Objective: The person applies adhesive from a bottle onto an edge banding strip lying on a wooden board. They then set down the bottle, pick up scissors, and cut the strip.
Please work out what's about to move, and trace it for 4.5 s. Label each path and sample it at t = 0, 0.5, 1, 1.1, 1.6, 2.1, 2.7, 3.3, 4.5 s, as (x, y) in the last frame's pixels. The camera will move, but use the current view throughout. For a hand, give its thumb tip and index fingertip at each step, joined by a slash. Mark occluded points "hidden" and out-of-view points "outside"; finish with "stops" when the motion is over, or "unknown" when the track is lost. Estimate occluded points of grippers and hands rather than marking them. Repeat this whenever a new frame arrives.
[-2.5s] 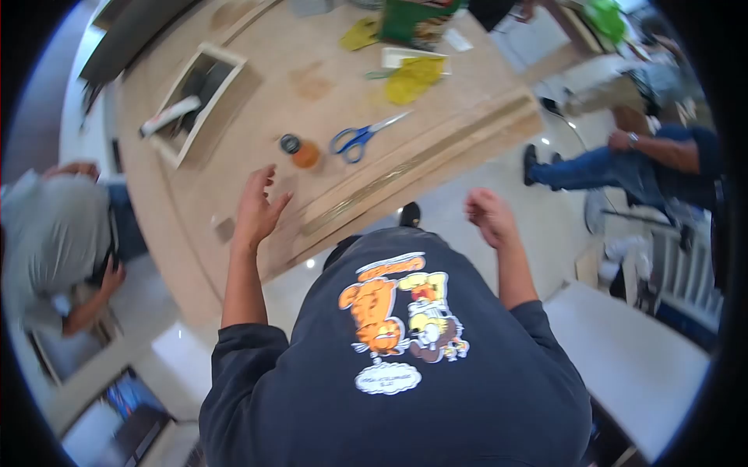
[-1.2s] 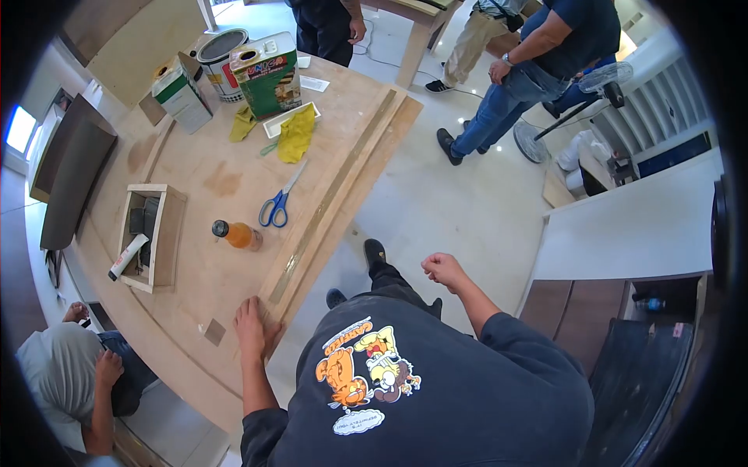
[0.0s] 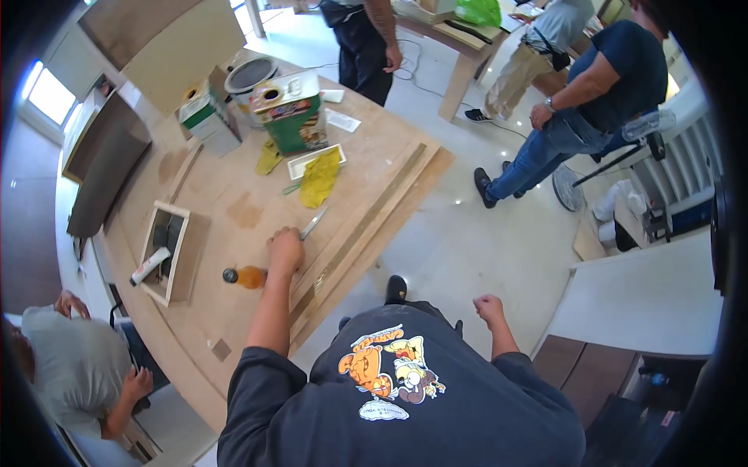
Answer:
blue-handled scissors: (303, 233) hidden hidden hidden (424, 323) (415, 334) (480, 251) (500, 279) (513, 268)
left hand: (295, 240)/(296, 238) (300, 235)/(297, 230) (385, 259)/(388, 258) (419, 301)/(420, 297) (425, 333)/(419, 332) (426, 344)/(413, 344) (484, 267)/(480, 265) (506, 287)/(499, 287) (536, 291)/(528, 288)
right hand: (473, 300)/(474, 305) (493, 328)/(494, 330) (431, 419)/(430, 421) (433, 415)/(432, 417) (458, 447)/(459, 446) (506, 402)/(502, 406) (531, 385)/(530, 388) (575, 365)/(571, 369) unknown

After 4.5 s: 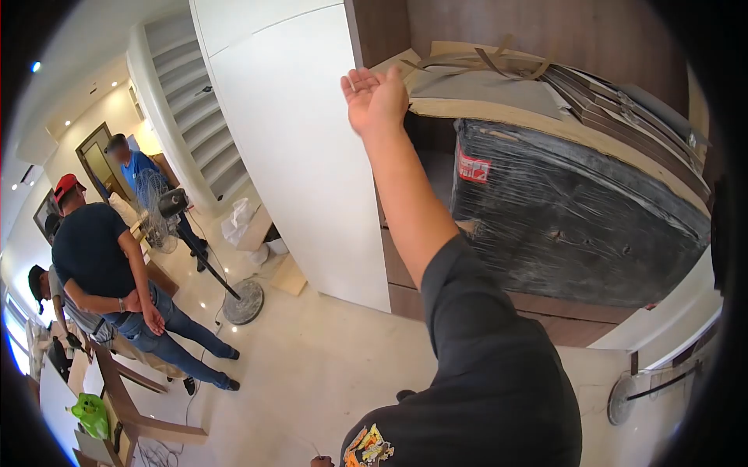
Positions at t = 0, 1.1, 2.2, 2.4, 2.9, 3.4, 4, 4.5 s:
blue-handled scissors: (319, 456) (366, 466) (353, 457) (354, 449) (309, 449) (328, 456) (304, 419) hidden
left hand: (336, 429)/(335, 433) (375, 466)/(377, 466) (361, 457)/(362, 459) (363, 448)/(363, 452) (296, 444)/(296, 441) outside (312, 410)/(300, 416) (285, 385)/(278, 375)
right hand: (399, 68)/(368, 70) (272, 210)/(252, 219) (399, 332)/(402, 329) (403, 335)/(406, 332) (318, 442)/(302, 444) (336, 457)/(339, 463) (314, 414)/(314, 423) (298, 397)/(294, 399)

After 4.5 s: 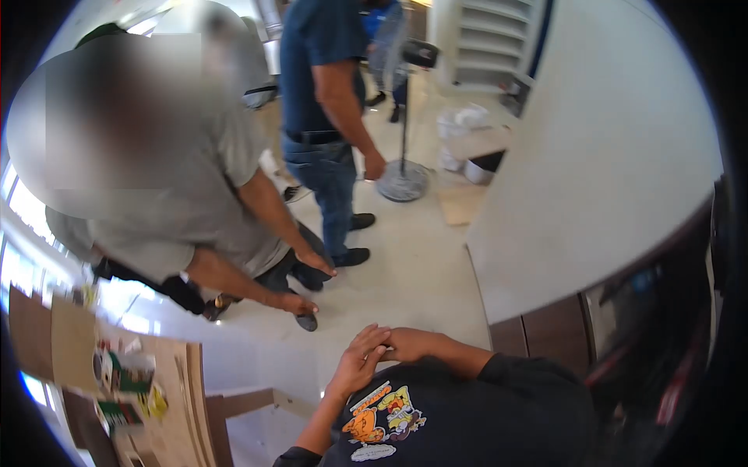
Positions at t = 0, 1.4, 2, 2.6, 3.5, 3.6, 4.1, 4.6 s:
blue-handled scissors: hidden outside outside outside outside (518, 465) outside outside
left hand: (382, 349)/(387, 334) outside unknown
right hand: (376, 361)/(369, 352) outside outside outside outside (509, 466)/(509, 466) unknown

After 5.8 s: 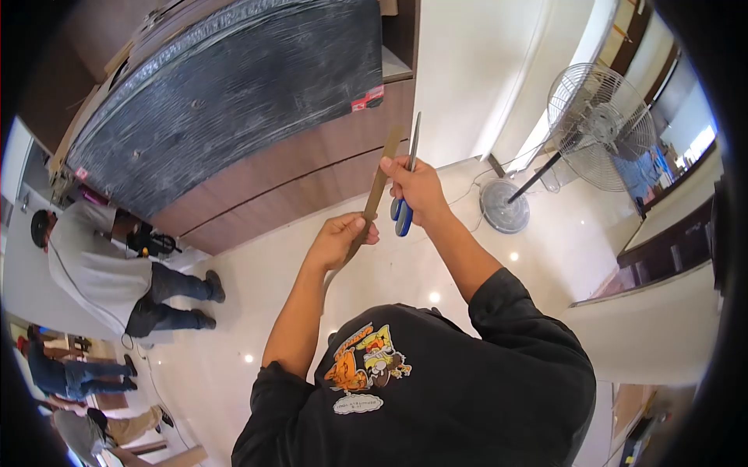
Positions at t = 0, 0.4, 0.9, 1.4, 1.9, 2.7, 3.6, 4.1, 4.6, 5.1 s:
blue-handled scissors: (409, 179) (410, 187) (493, 186) (556, 163) (568, 161) (560, 143) (535, 158) (537, 180) (541, 182) (557, 204)
brown edge banding strip: (361, 231) (360, 211) (405, 252) (448, 230) (459, 227) (457, 218) (443, 229) (449, 234) (454, 228) (448, 251)
left hand: (365, 220)/(376, 221) (362, 224)/(364, 212) (369, 301)/(369, 293) (368, 306)/(368, 307) (369, 305)/(368, 307) (368, 296)/(365, 298) (357, 310)/(356, 308) (356, 311)/(354, 310) (360, 320)/(355, 317) (359, 313)/(353, 310)
right hand: (384, 161)/(385, 170) (387, 165)/(388, 167) (499, 141)/(487, 130) (570, 124)/(554, 137) (582, 121)/(573, 133) (572, 111)/(565, 126) (525, 140)/(532, 138) (533, 150)/(539, 142) (541, 154)/(546, 151) (556, 172)/(561, 163)

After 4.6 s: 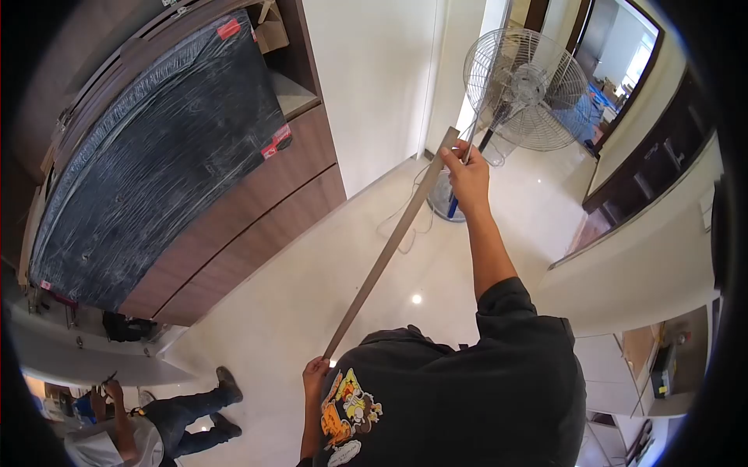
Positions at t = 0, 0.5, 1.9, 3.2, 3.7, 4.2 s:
blue-handled scissors: (460, 179) (489, 193) hidden (482, 394) (533, 383) outside
brown edge banding strip: (389, 250) (386, 278) hidden (392, 398) (383, 398) (383, 429)
right hand: (452, 150)/(458, 144) (478, 160)/(481, 148) unknown

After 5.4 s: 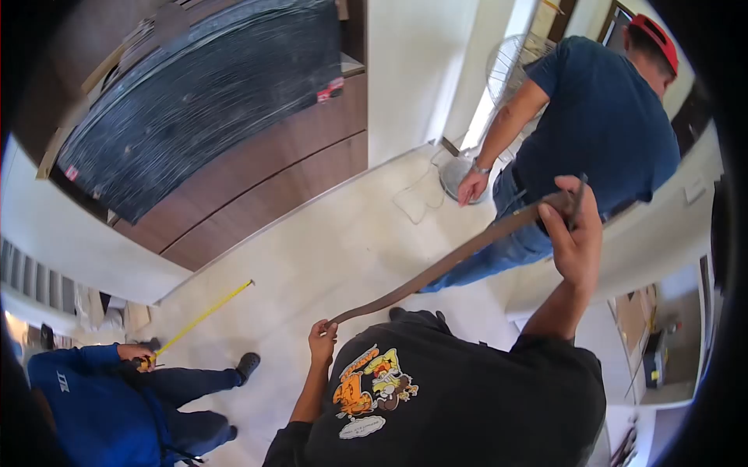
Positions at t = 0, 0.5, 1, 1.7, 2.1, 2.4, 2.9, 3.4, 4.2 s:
blue-handled scissors: (574, 212) (586, 194) (598, 228) (593, 261) (524, 206) (387, 171) (99, 242) (78, 364) (67, 407)
brown edge banding strip: (442, 267) (458, 249) (492, 263) (452, 316) (381, 287) (309, 283) (160, 338) (104, 393) (71, 413)
left hand: (337, 324)/(330, 321) (345, 326)/(341, 323) (350, 328)/(349, 326) (342, 331)/(340, 330) (319, 344)/(318, 344) (289, 345)/(289, 343) (221, 395)/(222, 396) (172, 429)/(174, 435) (74, 413)/(73, 416)
right hand: (546, 209)/(559, 181) (559, 183)/(569, 166) (587, 204)/(593, 186) (594, 252)/(604, 216) (492, 190)/(498, 177) (362, 151)/(369, 136) (90, 248)/(89, 246) (82, 373)/(77, 369) (72, 413)/(70, 413)

